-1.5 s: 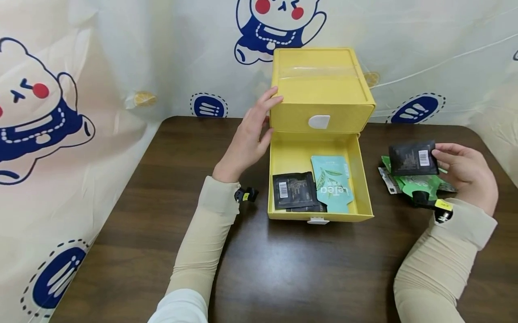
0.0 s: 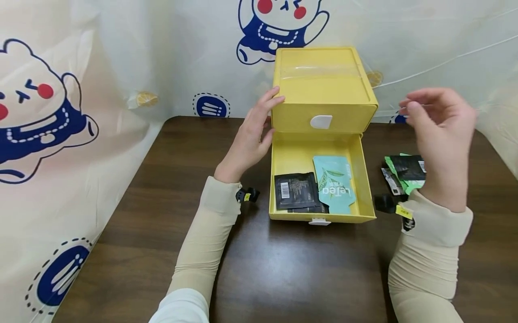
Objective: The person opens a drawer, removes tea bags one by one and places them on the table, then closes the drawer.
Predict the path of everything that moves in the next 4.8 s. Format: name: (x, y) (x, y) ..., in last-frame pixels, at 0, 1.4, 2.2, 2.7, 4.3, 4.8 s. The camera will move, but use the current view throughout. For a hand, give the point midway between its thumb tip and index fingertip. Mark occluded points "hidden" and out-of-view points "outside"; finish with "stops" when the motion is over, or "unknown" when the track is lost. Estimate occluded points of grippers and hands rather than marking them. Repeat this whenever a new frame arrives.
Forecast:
right hand: (404, 98) (310, 161) (315, 155) (322, 147) unknown

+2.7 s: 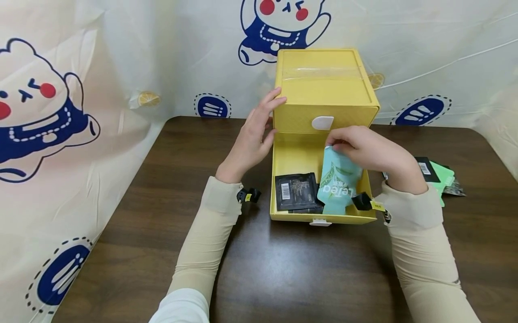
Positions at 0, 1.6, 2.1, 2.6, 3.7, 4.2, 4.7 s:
light blue LeTea pouch: (338, 179) hidden hidden (431, 170) stops

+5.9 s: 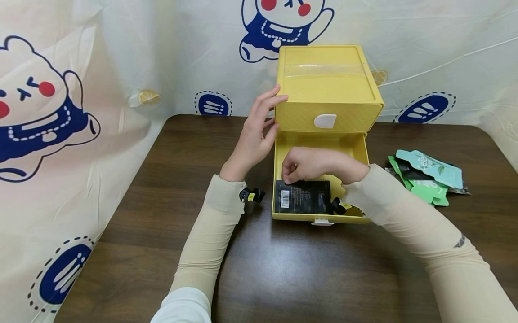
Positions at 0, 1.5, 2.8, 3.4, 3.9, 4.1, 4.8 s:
black tea bag with barcode: (296, 196) (323, 166) (407, 171) (387, 184) stops
right hand: (281, 183) (317, 144) (410, 158) (409, 162) (398, 139) (381, 129) (298, 152)

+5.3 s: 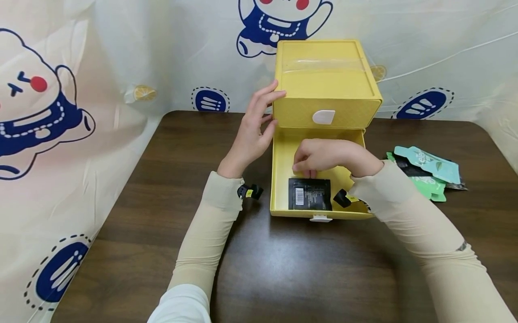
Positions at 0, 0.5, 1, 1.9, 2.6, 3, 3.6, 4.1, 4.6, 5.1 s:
black tea bag with barcode: (309, 194) (310, 193) (309, 192) (354, 159) (407, 167) (397, 176) (390, 181) stops
right hand: (290, 172) (291, 177) (291, 177) (347, 135) (405, 147) (396, 160) (394, 163) (407, 141) (355, 187) (325, 224)

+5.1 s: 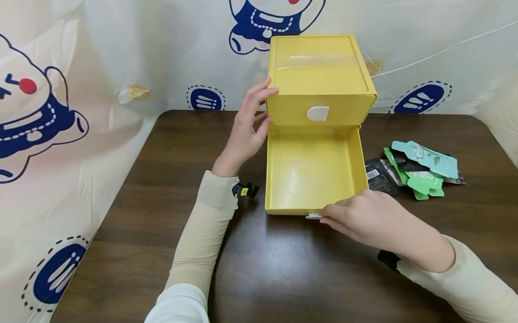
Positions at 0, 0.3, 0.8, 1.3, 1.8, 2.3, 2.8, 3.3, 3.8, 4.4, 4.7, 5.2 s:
yellow drawer with white handle: (317, 175) (317, 175) (317, 167) (315, 150) (312, 137) stops
dark blue drawer with pull tab: hidden hidden hidden hidden (305, 155) (305, 155) (306, 155) (308, 165) (309, 177) (310, 187) stops
right hand: (318, 222) (320, 217) (324, 201) (318, 165) (313, 136) (314, 150) (303, 164) (302, 182) (300, 211) (300, 234) (301, 219) (289, 158)

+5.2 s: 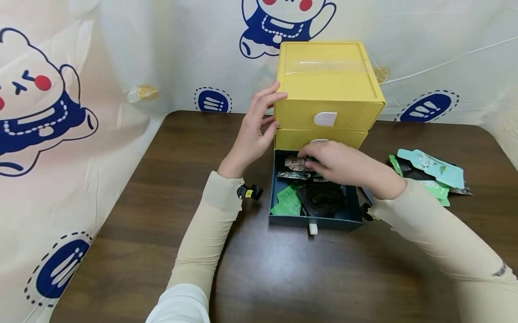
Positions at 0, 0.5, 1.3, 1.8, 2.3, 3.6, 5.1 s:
black and pink patterned tea bag: (297, 164) (292, 165) (297, 182) (302, 188) (308, 189) (399, 171) (391, 204)
right hand: (296, 162) (284, 168) (290, 179) (291, 182) (295, 173) (398, 152) (375, 144)

